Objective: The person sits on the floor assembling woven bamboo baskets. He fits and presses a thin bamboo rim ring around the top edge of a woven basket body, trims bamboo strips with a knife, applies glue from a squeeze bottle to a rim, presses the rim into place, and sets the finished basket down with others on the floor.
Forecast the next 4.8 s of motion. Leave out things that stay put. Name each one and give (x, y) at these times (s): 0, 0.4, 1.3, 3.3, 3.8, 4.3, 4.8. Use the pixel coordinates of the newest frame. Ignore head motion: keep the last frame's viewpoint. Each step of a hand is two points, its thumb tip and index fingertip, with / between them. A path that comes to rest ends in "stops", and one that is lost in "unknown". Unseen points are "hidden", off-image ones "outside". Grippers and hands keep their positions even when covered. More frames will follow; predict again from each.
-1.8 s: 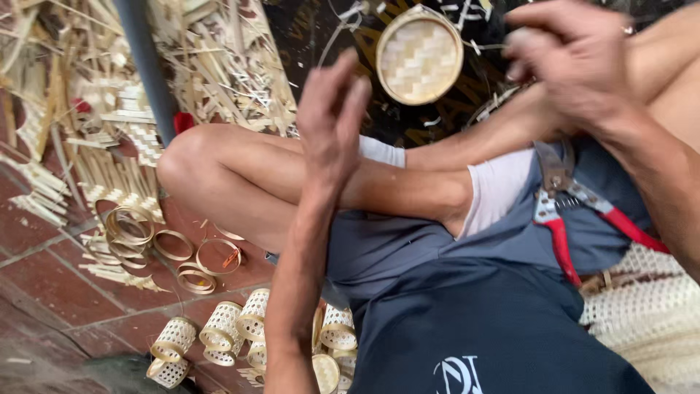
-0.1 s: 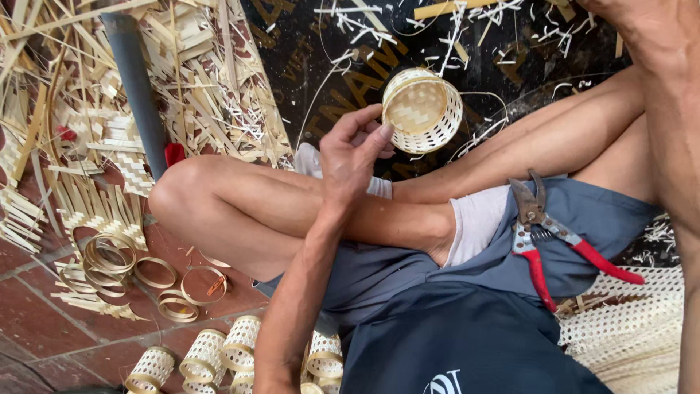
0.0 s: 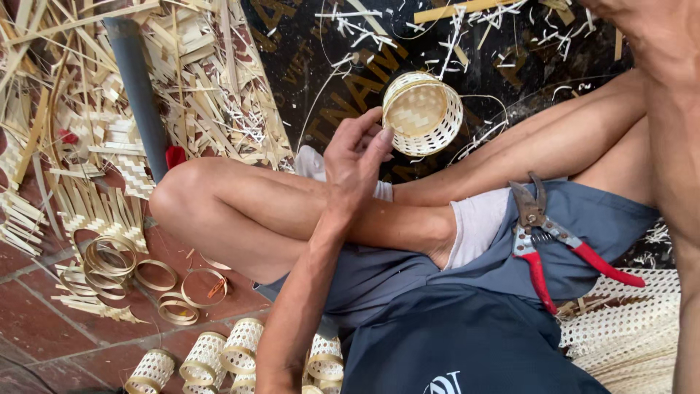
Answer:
small woven bamboo basket: (423, 114) (431, 120) (414, 123) (415, 144) (402, 127) (418, 128) (410, 131)
knife with red handle: hidden (611, 62) (511, 49) (511, 49) (511, 49) (476, 97) (418, 104)
left hand: (389, 133)/(380, 109) (401, 166)/(399, 134) (404, 128)/(372, 77) (399, 111)/(396, 98) (370, 109)/(364, 123) (384, 117)/(379, 122) (385, 111)/(376, 125)
right hand: (594, 10)/outside (608, 45)/(611, 31) (449, 116)/(447, 77) unknown

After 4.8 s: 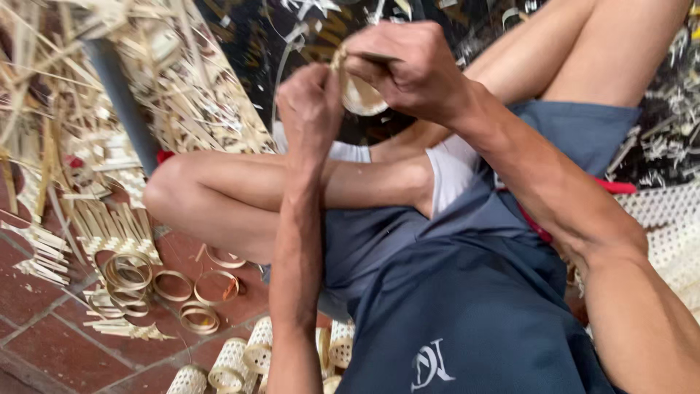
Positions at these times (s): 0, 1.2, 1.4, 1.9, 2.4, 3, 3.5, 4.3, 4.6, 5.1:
small woven bamboo basket: (361, 82) (373, 73) (370, 78) (373, 79) (371, 70) (371, 82) (344, 198) (369, 199) (367, 186) (357, 191)
knife with red handle: (370, 60) (398, 86) (395, 73) (390, 71) (380, 80) (501, 24) hidden hidden hidden hidden
left hand: (332, 67)/(329, 84) (345, 73)/(342, 87) (341, 74)/(336, 91) (341, 71)/(334, 88) (343, 73)/(338, 82) (338, 73)/(339, 61) (327, 226)/(347, 216) (361, 238)/(369, 218) (348, 200)/(349, 189) (333, 212)/(336, 210)
right hand: (355, 58)/(355, 55) (370, 93)/(377, 88) (370, 81)/(375, 77) (374, 69)/(375, 56) (383, 73)/(389, 57) outside (374, 40)/(354, 11) (380, 183)/(356, 148) (391, 191)/(356, 162) (403, 166)/(377, 110)

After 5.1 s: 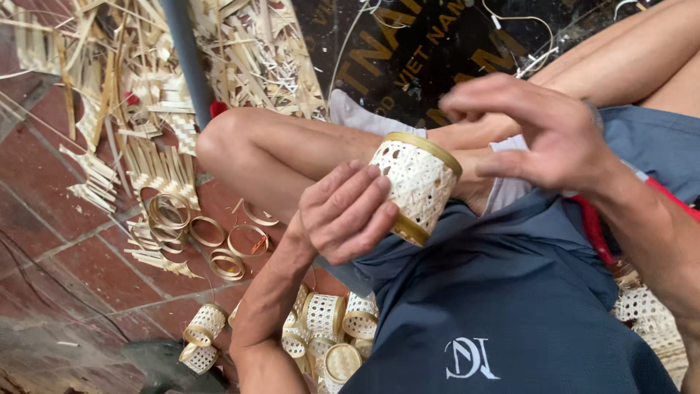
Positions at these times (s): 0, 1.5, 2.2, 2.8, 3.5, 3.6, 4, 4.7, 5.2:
small woven bamboo basket: (413, 186) (413, 122) (435, 146) (449, 29) (451, 35) (450, 34) (454, 32) (452, 6) (452, 6)
left hand: (384, 204)/(389, 203) (374, 88)/(377, 84) (402, 138)/(402, 111) (416, 54)/(406, 21) (423, 19)/(407, 2) (420, 14)/(414, 5) (425, 25)/(417, 17) (398, 29)/(401, 24) (301, 25)/(298, 11)
right hand: (470, 169)/(454, 102) (450, 77)/(443, 73) (479, 139)/(462, 104) (473, 28)/outside (475, 7)/outside outside outside outside outside

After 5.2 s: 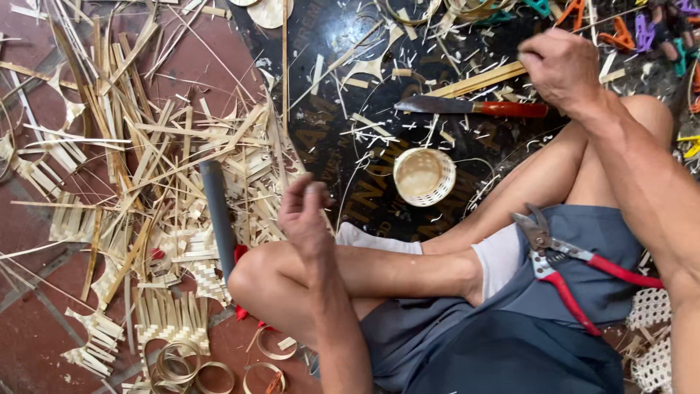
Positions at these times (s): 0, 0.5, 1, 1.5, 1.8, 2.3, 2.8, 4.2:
knife with red handle: (472, 107) (463, 99) (470, 65) (505, 147) (489, 197) (540, 48) (634, 56) (634, 56)
gray plastic pipe: (219, 217) (219, 217) (219, 217) (219, 217) (219, 217) (219, 217) (226, 210) (433, 205)
long thin bamboo strip: (285, 60) (280, 62) (256, 118) (321, 199) (352, 182) (214, 61) hidden hidden
flat tan bamboo strip: (478, 83) (478, 83) (478, 83) (478, 83) (478, 83) (478, 83) (478, 83) (604, 149)
left hand: (314, 184)/(310, 176) (275, 102)/(270, 99) (227, 198)/(211, 184) (332, 196)/(304, 180) (359, 183)/(350, 173) (207, 39)/(211, 44) (237, 172)/(224, 173) (424, 215)/(431, 191)
right hand: (516, 50)/(514, 52) (475, 102)/(485, 90) (470, 71)/(477, 64) (482, 125)/(480, 124) (496, 163)/(457, 135) (518, 47)/(513, 39) (520, 46)/(531, 43) (580, 125)/(550, 131)

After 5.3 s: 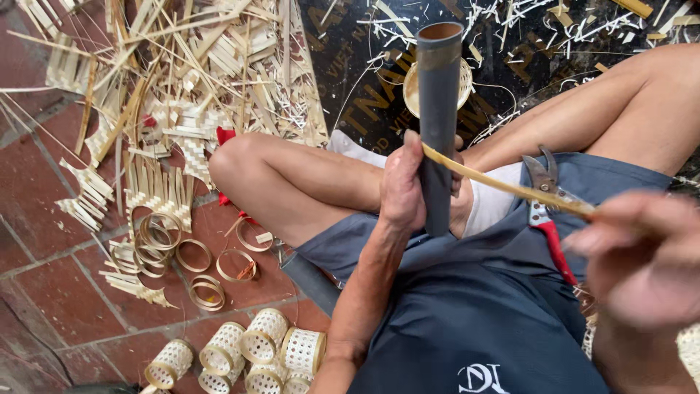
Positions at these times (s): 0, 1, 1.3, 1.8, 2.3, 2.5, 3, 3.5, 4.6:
gray plastic pipe: (439, 129) (358, 158) (360, 153) (367, 152) (411, 129) (454, 116) (426, 142) (538, 262) (474, 235)
flat tan bamboo strip: (509, 188) (352, 13) (112, 99) (60, 159) stops
flat yellow bamboo rim strip: outside outside outside outside (689, 19) (589, 140) (547, 219) (489, 179) (477, 255)
left hand: (407, 134)/(454, 143) (322, 152)/(369, 133) (332, 147)/(374, 132) (341, 147)/(384, 135) (392, 131)/(419, 124) (425, 139)/(456, 137) (402, 151)/(441, 154) (471, 259)/(488, 254) (463, 244)/(512, 271)
right hand: (699, 199)/(645, 192) outside outside outside (655, 27)/(661, 10) (565, 136)/(571, 119) (624, 266)/(612, 255) (446, 85)/(429, 102) (477, 183)/(467, 187)

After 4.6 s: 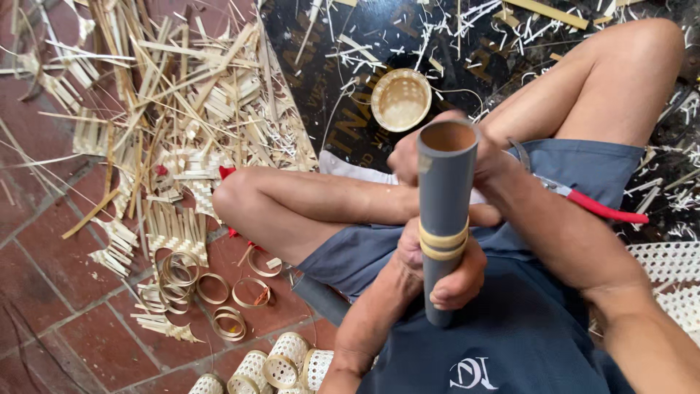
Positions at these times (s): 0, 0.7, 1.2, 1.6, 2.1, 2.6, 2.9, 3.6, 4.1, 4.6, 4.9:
gray plastic pipe: (444, 224) (427, 114) (469, 185) (438, 183) (326, 54) (233, 63) (265, 108) stops
flat yellow bamboo rim strip: (443, 241) (415, 125) (448, 197) (408, 187) (315, 72) outside (325, 85) (334, 113) (325, 147) (317, 186) (317, 196)
dark metal cutting pliers: hidden hidden hidden hidden hidden hidden outside (533, 103) (437, 141) (416, 196) (403, 208)
left hand: (436, 234)/(481, 252) (420, 151)/(400, 106) (434, 209)/(463, 211) (410, 197)/(430, 196) (325, 78)/(309, 41) (240, 75)/(228, 80) (258, 139)/(277, 116) (348, 148)/(354, 136) (373, 155)/(377, 141) (366, 194)/(365, 190) (355, 211)/(353, 210)
right hand: (443, 176)/(438, 182) (426, 134)/(428, 92) (439, 220)/(427, 186) (404, 204)/(394, 163) (385, 21)/(374, 36) (389, 35)/(387, 27) (332, 138)/(327, 125) (602, 28)/(605, 5) (472, 157)/(461, 136) (456, 224)/(458, 222) (438, 238)/(434, 233)

